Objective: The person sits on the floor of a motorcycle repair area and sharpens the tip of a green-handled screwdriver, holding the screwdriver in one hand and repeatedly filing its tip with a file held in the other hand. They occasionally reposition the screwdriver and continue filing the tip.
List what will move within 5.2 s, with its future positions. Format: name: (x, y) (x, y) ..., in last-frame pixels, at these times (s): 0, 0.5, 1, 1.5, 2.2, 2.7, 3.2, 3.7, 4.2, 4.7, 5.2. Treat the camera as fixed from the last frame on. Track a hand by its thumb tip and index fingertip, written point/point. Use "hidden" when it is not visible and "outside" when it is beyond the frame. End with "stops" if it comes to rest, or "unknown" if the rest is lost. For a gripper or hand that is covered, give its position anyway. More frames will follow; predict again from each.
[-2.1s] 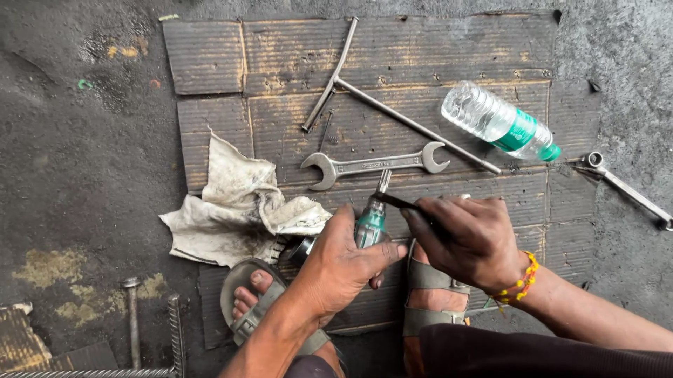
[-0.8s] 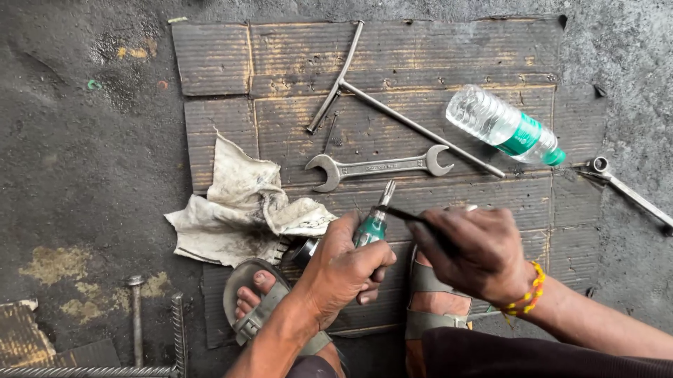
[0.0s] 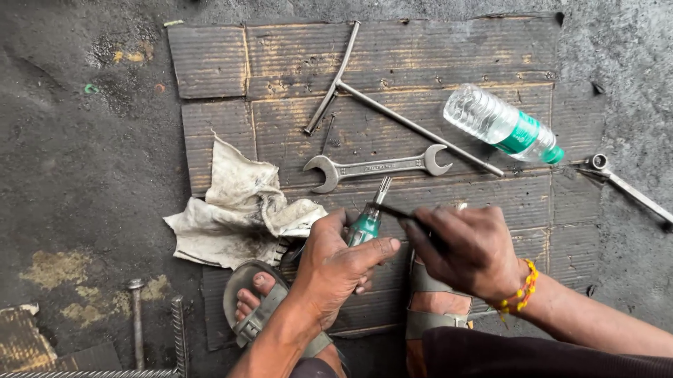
left hand: (396, 241)/(374, 235) (391, 237)/(373, 237) (386, 232)/(377, 235) (383, 229)/(386, 240) (381, 229)/(382, 245) (380, 231)/(383, 244) (376, 229)/(386, 245) (372, 231)/(386, 249) (363, 229)/(384, 253) (361, 229)/(383, 254) (368, 231)/(384, 253)

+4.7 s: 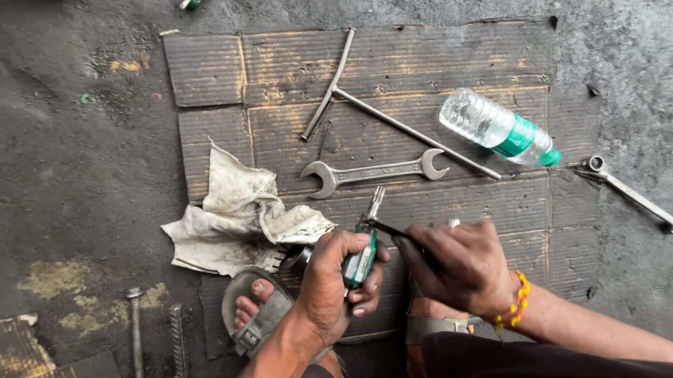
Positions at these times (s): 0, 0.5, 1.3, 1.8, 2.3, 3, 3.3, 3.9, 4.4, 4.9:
dark flat metal file: (404, 236) (408, 226) (414, 235) (419, 216) (409, 210) (398, 225) (395, 223) (394, 219) stops
left hand: (359, 234)/(381, 260) (366, 237)/(382, 259) (403, 270)/(390, 257) (388, 256)/(368, 250) (379, 250)/(366, 254) (378, 247)/(350, 238) (378, 248)/(352, 237) (377, 251)/(353, 241) (380, 250)/(354, 239) (382, 249)/(353, 232)
right hand: (408, 245)/(413, 232) (409, 242)/(414, 229) (412, 236)/(416, 223) (409, 226)/(414, 215) (399, 228)/(402, 219) (386, 228)/(391, 222) (381, 225)/(385, 217) (385, 226)/(390, 216) stops

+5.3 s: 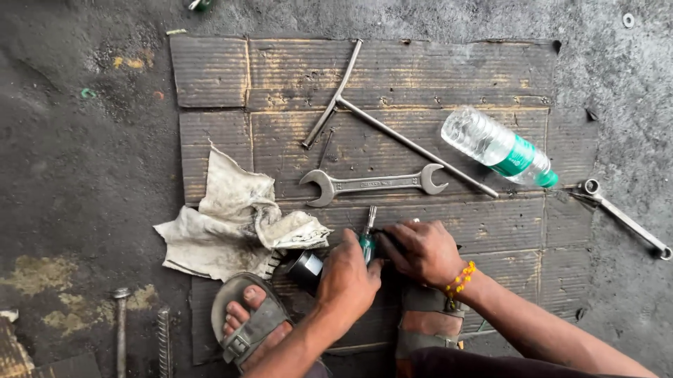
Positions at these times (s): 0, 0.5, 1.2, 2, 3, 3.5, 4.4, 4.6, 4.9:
left hand: (379, 262)/(353, 242) (379, 264)/(353, 245) (375, 268)/(350, 247) (375, 272)/(348, 242) (374, 272)/(349, 241) (376, 274)/(351, 248) stops

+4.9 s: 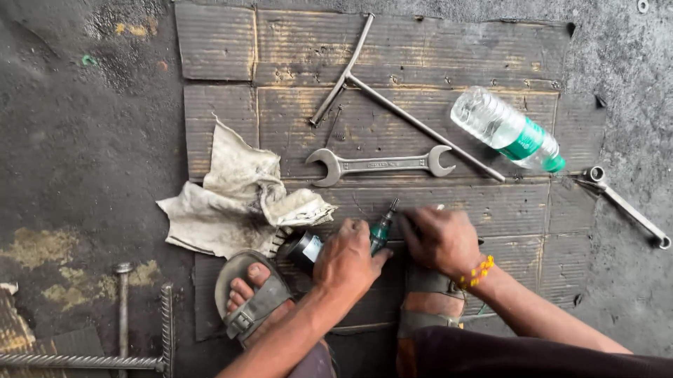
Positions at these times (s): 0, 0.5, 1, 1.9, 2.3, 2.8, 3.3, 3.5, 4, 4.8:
dark flat metal file: (410, 220) (410, 217) (409, 217) (409, 222) (406, 224) (401, 225) (398, 229) (406, 215) (403, 214) (394, 225)
left hand: (387, 255)/(362, 231) (387, 255)/(363, 236) (385, 255)/(363, 232) (384, 260)/(362, 233) (386, 255)/(360, 233) (384, 253)/(360, 235) (383, 249)/(363, 233) (382, 249)/(362, 236) (379, 244)/(360, 234) (379, 250)/(358, 233)
right hand: (400, 223)/(403, 216) (398, 225)/(404, 218) (398, 226)/(407, 224) (402, 228)/(409, 223) (401, 232)/(405, 224) (397, 230)/(399, 221) (397, 233)/(400, 224) (399, 224)/(402, 215) (395, 224)/(401, 218) (389, 232)/(397, 227)

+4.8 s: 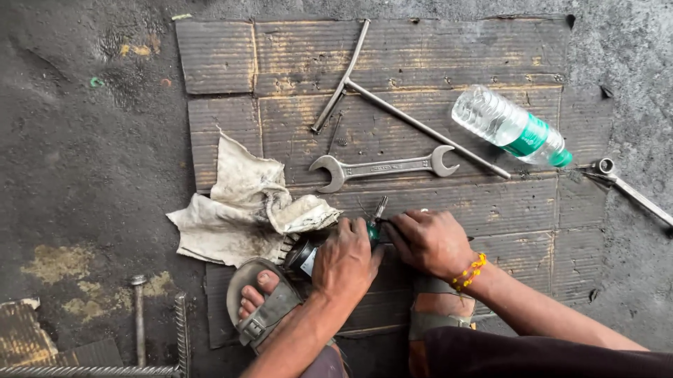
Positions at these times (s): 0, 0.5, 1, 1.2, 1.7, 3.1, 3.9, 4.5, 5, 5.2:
dark flat metal file: (395, 224) (400, 214) (395, 214) (388, 221) (389, 218) (387, 220) (385, 219) (386, 216) (381, 218) (380, 221)
left hand: (381, 249)/(359, 233) (379, 244)/(360, 238) (376, 240)/(357, 233) (373, 239)/(356, 233) (361, 244)/(348, 218) (349, 242)/(339, 209) (357, 238)/(337, 209) (366, 240)/(338, 208) (349, 246)/(335, 208) (348, 246)/(336, 207)
right hand: (390, 231)/(398, 226) (389, 220)/(395, 213) (384, 221)/(392, 217) (384, 223)/(389, 218) (381, 222)/(387, 217) (380, 226)/(387, 221) stops

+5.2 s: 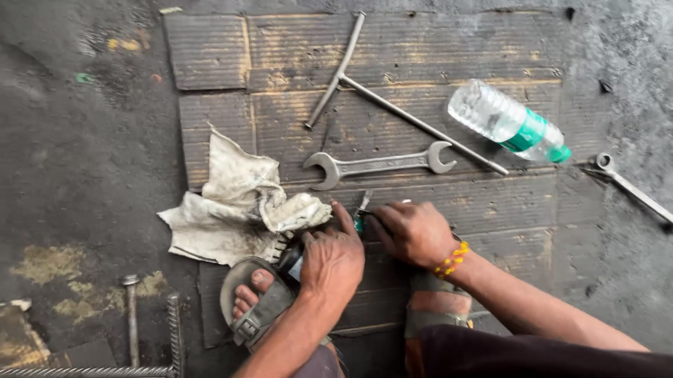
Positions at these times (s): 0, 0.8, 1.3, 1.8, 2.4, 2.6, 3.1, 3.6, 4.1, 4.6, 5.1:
dark flat metal file: (376, 216) (382, 207) (378, 211) (374, 220) (372, 217) (380, 202) (373, 215) (369, 217) (373, 211) (378, 197) (374, 204)
left hand: (344, 241)/(332, 202) (359, 236)/(341, 232) (354, 238)/(338, 227) (346, 238)/(338, 225) (347, 237)/(337, 226) (345, 235)/(334, 223) (346, 236)/(338, 224) (350, 236)/(339, 225) (356, 240)/(339, 222) (353, 237)/(332, 214) (345, 234)/(330, 214)
right hand: (373, 221)/(379, 216) (375, 217)/(382, 210) (372, 222)/(377, 211) (370, 226)/(375, 217) (367, 220)/(373, 213) (370, 212)/(381, 210) (368, 223)/(378, 218) (366, 222)/(369, 212) (367, 213)/(370, 206) (367, 207)/(375, 204) (366, 216)/(372, 210)

